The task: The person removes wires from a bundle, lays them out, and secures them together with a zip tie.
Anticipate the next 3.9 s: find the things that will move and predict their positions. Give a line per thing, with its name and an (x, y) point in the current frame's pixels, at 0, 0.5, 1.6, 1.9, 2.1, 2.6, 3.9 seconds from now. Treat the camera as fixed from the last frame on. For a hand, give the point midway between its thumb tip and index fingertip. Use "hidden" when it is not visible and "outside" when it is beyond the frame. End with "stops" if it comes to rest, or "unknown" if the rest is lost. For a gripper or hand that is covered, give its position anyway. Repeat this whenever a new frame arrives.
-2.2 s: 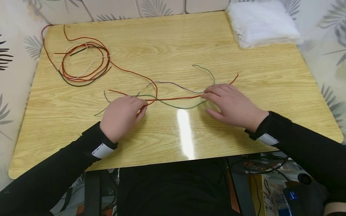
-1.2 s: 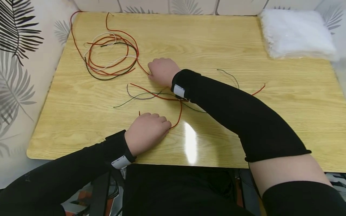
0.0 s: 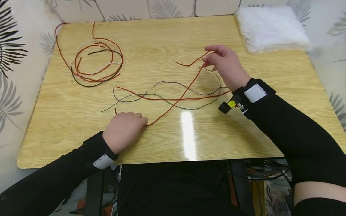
red wire: (185, 92) (192, 93) (182, 102) stops
white wire: (99, 71) (99, 71) (99, 71) (99, 71) (99, 71) (99, 71) (92, 56)
left hand: (147, 125) (136, 119) (121, 111) (121, 110) (120, 108) (97, 84) (94, 66)
right hand: (205, 55) (235, 75) (245, 100) (250, 97) (247, 95) (227, 110) (222, 117)

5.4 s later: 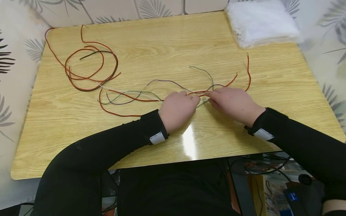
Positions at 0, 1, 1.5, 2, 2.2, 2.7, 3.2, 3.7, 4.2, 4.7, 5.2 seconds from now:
white wire: (201, 103) (178, 99) (175, 100) (173, 116) stops
black wire: (110, 78) (110, 78) (110, 78) (110, 78) (110, 78) (110, 78) (106, 76) (107, 77) (136, 92) (162, 110) (160, 112)
left hand: (190, 105) (137, 105) (133, 108) (136, 108) (133, 107) (111, 84) (111, 83) (113, 83) (138, 95) (158, 110) (153, 115)
right hand: (208, 100) (228, 96) (226, 99) (226, 96) (225, 96) (213, 115) (209, 125) (208, 126) (207, 122) (194, 100) (195, 98)

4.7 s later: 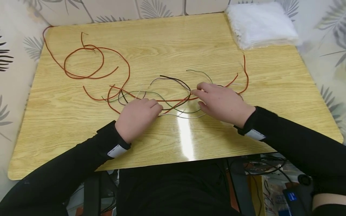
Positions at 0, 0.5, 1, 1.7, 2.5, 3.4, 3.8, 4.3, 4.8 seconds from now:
black wire: (165, 110) (162, 112) (170, 109) (171, 117) (171, 108) stops
left hand: (160, 110) (154, 115) (141, 115) (138, 116) (136, 109) (116, 88) (112, 68) (126, 78) (122, 78)
right hand: (195, 100) (196, 99) (213, 101) (220, 105) (225, 101) (214, 112) (210, 120) (213, 122) (210, 123)

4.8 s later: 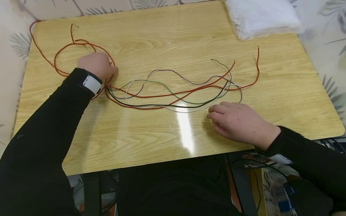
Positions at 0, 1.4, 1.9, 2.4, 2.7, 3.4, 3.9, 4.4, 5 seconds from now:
red wire: (115, 67) (112, 67) (151, 94) (162, 112) (162, 97) (174, 96) (178, 102) (176, 104) (175, 104)
left hand: (115, 74) (117, 72) (149, 94) (156, 110) (144, 107) (129, 104) (127, 104) (132, 101) (92, 81)
right hand: (209, 119) (212, 104) (203, 87) (186, 82) (201, 72) (232, 87) (235, 92) (233, 90) (215, 101)

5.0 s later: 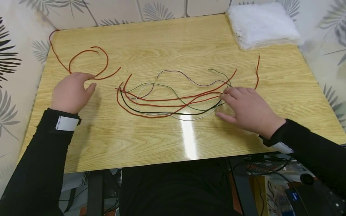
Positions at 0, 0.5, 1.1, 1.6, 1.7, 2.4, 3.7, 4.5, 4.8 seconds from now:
red wire: (70, 71) (70, 71) (75, 74) (91, 62) (96, 61) (153, 105) (177, 106) (182, 105) (182, 105)
left hand: (104, 84) (103, 82) (100, 80) (110, 68) (115, 68) (177, 104) (138, 103) (131, 105) (129, 99)
right hand: (217, 106) (207, 118) (207, 120) (209, 118) (209, 117) (211, 103) (237, 93) (239, 93) (232, 95)

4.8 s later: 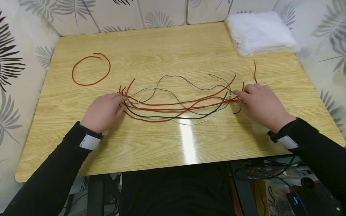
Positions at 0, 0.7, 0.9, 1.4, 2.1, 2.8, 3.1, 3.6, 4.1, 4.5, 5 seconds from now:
red wire: (183, 112) (183, 112) (183, 112) (183, 112) (183, 112) (183, 112) (183, 112) (183, 112) (183, 112) (184, 112) (186, 105)
white wire: (184, 124) (184, 124) (184, 124) (184, 124) (184, 124) (184, 124) (184, 124) (184, 124) (184, 124) (185, 125) (187, 116)
black wire: (173, 118) (173, 118) (173, 118) (173, 118) (173, 118) (173, 118) (173, 118) (173, 118) (173, 118) (174, 119) (179, 110)
red wire: (86, 85) (90, 82) (91, 84) (93, 82) (141, 94) (185, 112) (184, 106) (183, 111) (178, 113) (177, 114) (184, 105)
left hand: (131, 103) (107, 84) (104, 85) (104, 82) (143, 93) (167, 113) (152, 111) (144, 112) (147, 112) (168, 112) (177, 95)
right hand: (232, 99) (210, 124) (210, 123) (212, 121) (207, 113) (200, 98) (213, 97) (226, 101) (223, 101) (207, 106) (204, 101)

